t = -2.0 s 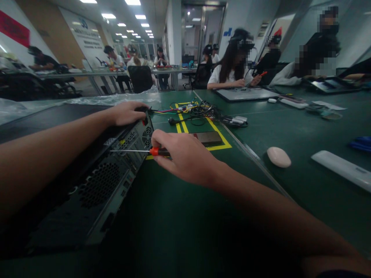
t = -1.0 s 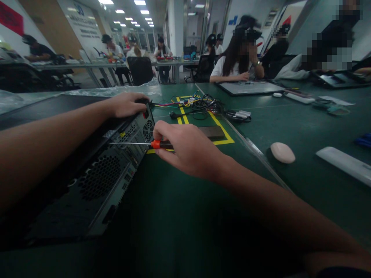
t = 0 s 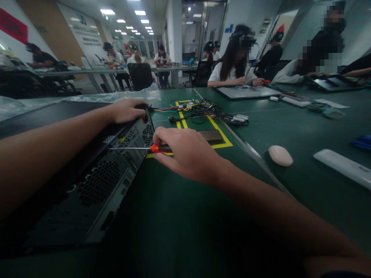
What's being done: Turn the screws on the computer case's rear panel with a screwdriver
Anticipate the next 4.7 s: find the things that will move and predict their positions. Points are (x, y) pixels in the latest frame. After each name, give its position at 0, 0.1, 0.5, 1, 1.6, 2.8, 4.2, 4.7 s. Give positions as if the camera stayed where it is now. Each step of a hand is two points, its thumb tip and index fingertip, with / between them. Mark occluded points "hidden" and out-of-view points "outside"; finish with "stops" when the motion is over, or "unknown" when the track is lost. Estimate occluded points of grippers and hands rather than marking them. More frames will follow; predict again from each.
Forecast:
right hand: (158, 151)/(158, 147) (158, 151)/(158, 147) (154, 151)/(158, 149) (150, 149)/(157, 148) (158, 150)/(157, 148) stops

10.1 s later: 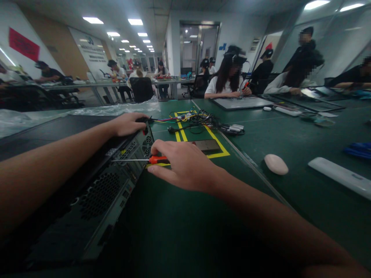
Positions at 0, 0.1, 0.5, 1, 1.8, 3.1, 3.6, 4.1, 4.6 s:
right hand: (149, 166)/(154, 158) (154, 166)/(154, 156) (156, 161)/(157, 159) stops

